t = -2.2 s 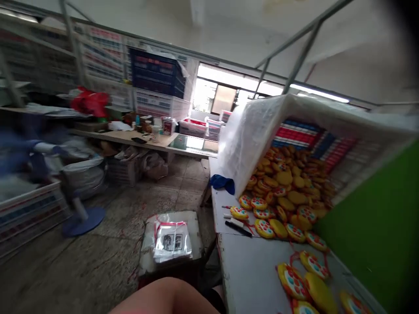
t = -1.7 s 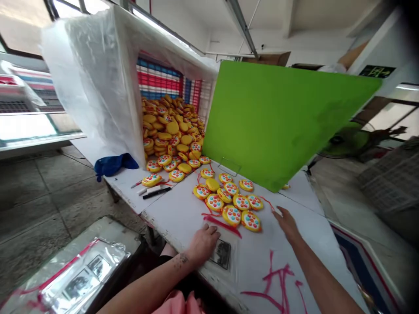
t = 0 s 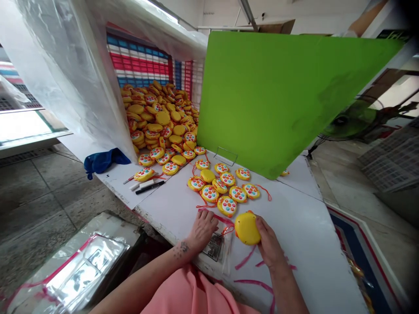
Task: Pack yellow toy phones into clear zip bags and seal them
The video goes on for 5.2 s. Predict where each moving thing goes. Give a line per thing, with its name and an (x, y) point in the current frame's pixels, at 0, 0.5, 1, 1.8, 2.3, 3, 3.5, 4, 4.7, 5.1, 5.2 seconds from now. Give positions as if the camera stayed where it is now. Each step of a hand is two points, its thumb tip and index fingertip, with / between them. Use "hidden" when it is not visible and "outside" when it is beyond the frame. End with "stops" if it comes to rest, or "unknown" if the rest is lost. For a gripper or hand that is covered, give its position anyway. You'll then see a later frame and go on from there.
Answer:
yellow toy phone: (247, 228) (242, 214) (228, 215) (217, 231) (214, 240) (216, 245) (219, 242) (217, 240) stops
clear plastic bag: (215, 244) (215, 244) (217, 245) (213, 248) (214, 235) (215, 241) (216, 237) stops
left hand: (216, 227)/(215, 225) (216, 229)/(217, 212) (216, 228)/(218, 226) (217, 222)/(218, 223) (212, 215)/(209, 208) (213, 218)/(218, 219) (211, 213)/(213, 216) (211, 216)/(209, 222) (209, 215)/(213, 213) (206, 218)/(207, 222) (207, 214)/(205, 222)
right hand: (256, 219)/(250, 213) (245, 218)/(248, 207) (232, 218)/(234, 207) (230, 222)/(227, 212) (235, 217)/(236, 210) (216, 211)/(213, 203) (278, 241)/(279, 234) (231, 223)/(229, 226) (234, 222)/(232, 219) (237, 225)/(238, 228) (240, 220)/(238, 224)

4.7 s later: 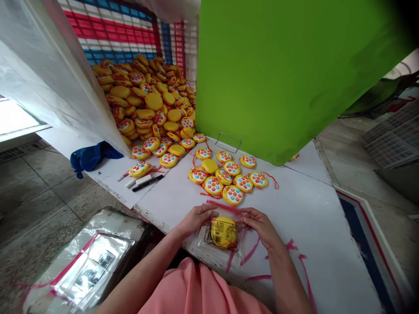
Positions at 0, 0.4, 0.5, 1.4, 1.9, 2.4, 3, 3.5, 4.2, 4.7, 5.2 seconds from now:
yellow toy phone: (223, 232) (225, 234) (224, 234) (333, 217) hidden hidden hidden hidden hidden hidden hidden
yellow toy phone: (232, 194) (232, 194) (232, 194) (232, 194) (232, 198) (246, 207) (236, 211) (230, 225) (229, 221) stops
clear plastic bag: (221, 231) (222, 233) (222, 234) (337, 219) hidden hidden hidden hidden hidden hidden hidden
left hand: (215, 212)/(218, 208) (212, 215)/(212, 219) (212, 212)/(211, 220) (221, 224)/(225, 216) (226, 222)/(227, 220) (229, 223)/(227, 203) (228, 223)/(230, 220) (228, 220)/(229, 218) stops
right hand: (242, 217)/(239, 212) (246, 220)/(246, 223) (248, 215)/(246, 218) (320, 225)/(322, 223) (230, 205)/(230, 192) (251, 216)/(249, 201) (241, 204)/(236, 196) (231, 205)/(224, 202) (276, 245)/(269, 242) (283, 246)/(275, 246) (324, 255)/(314, 248)

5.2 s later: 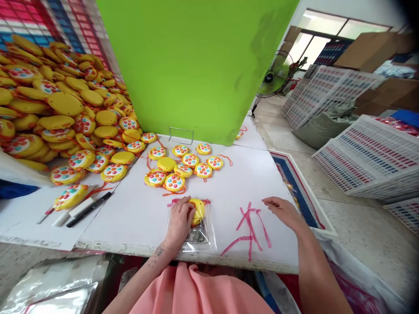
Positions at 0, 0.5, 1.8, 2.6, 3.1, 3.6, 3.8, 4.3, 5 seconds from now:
yellow toy phone: (196, 211) (196, 211) (195, 210) (196, 210) (198, 211) (197, 212) (196, 212) (198, 232) (192, 224)
clear plastic bag: (198, 229) (199, 228) (199, 228) (202, 228) (203, 228) (198, 229) (198, 229) (196, 229) (186, 224)
bunch of pink strips: (249, 229) (249, 230) (291, 217) hidden hidden hidden hidden hidden hidden
left hand: (193, 210)/(194, 209) (193, 209)/(194, 208) (194, 209)/(194, 208) (194, 209)/(193, 208) (195, 208)/(194, 206) (193, 208)/(195, 208) (193, 209)/(195, 208) (195, 209)/(195, 209) (183, 202)/(185, 203)
right hand: (269, 205)/(263, 202) (243, 239)/(260, 212) (289, 211)/(293, 205) unknown

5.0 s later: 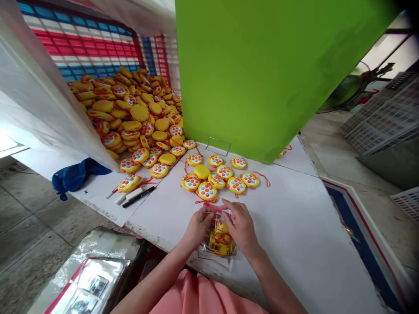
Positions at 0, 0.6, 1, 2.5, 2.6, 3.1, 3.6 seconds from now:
clear plastic bag: (219, 238) (220, 238) (219, 239) (226, 233) (226, 233) (221, 232) (222, 235)
pink strip: (217, 208) (254, 215) (313, 308) stops
right hand: (227, 212)/(223, 199) (271, 220)/(269, 216) unknown

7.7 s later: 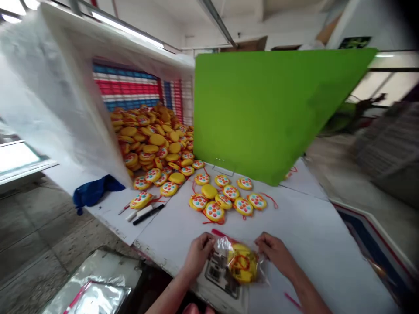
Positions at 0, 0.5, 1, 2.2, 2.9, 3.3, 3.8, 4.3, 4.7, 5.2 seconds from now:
yellow toy phone: (242, 263) (378, 239) hidden hidden hidden hidden hidden hidden hidden hidden
yellow toy phone: (244, 207) (244, 207) (244, 215) (231, 254) (230, 278) (227, 269) stops
clear plastic bag: (240, 262) (378, 239) hidden hidden hidden hidden hidden hidden hidden hidden
clear plastic bag: (223, 279) (223, 279) (223, 279) (230, 275) (231, 273) (227, 266) (228, 271) (229, 268) stops
pink strip: hidden hidden hidden hidden hidden (234, 233) (228, 230) (247, 234) (286, 257) (286, 257)
left hand: (215, 241)/(216, 245) (229, 262)/(234, 250) (224, 252)/(226, 248) (227, 247)/(229, 245) (230, 244)/(230, 245) (220, 240)/(217, 234) (225, 242)/(229, 243) (223, 242)/(226, 241) (222, 242)/(221, 242) (220, 243)/(221, 242)
right hand: (258, 240)/(261, 247) (307, 212)/(306, 206) (241, 219)/(241, 209) (230, 233)/(223, 229) (241, 236)/(238, 226) (246, 236)/(243, 226) (224, 238)/(218, 224) (256, 235)/(253, 229) (314, 265)/(301, 249) (239, 246)/(236, 243)

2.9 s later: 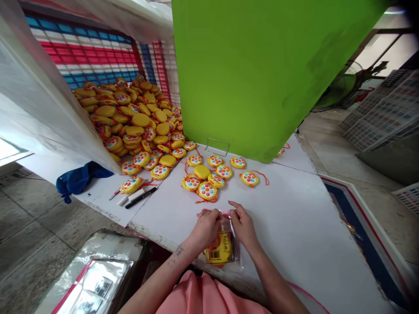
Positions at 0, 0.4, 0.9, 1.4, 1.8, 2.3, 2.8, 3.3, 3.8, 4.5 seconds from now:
yellow toy phone: (220, 248) (217, 241) (218, 244) (220, 241) (219, 242) (219, 242) (221, 241) (220, 238) (289, 202) hidden
clear plastic bag: (221, 243) (217, 238) (218, 243) (220, 239) (218, 239) (217, 239) (221, 240) (220, 237) (290, 202) hidden
pink strip: hidden (212, 212) (202, 211) (231, 211) (270, 231) stops
left hand: (220, 219)/(221, 220) (211, 216)/(208, 211) (216, 218)/(220, 218) (214, 218)/(217, 216) (212, 217)/(212, 218) (211, 219)/(212, 218) (208, 223)/(210, 224) (209, 220)/(211, 211) (213, 222)/(215, 216) (217, 224)/(219, 225)
right hand: (231, 211)/(228, 203) (235, 211)/(233, 202) (214, 215)/(207, 202) (245, 209)/(243, 204) (296, 229)/(286, 218) (229, 220)/(226, 218) (238, 223)/(234, 223) (238, 215)/(235, 222) (305, 213)/(299, 214) (242, 185)/(249, 177)

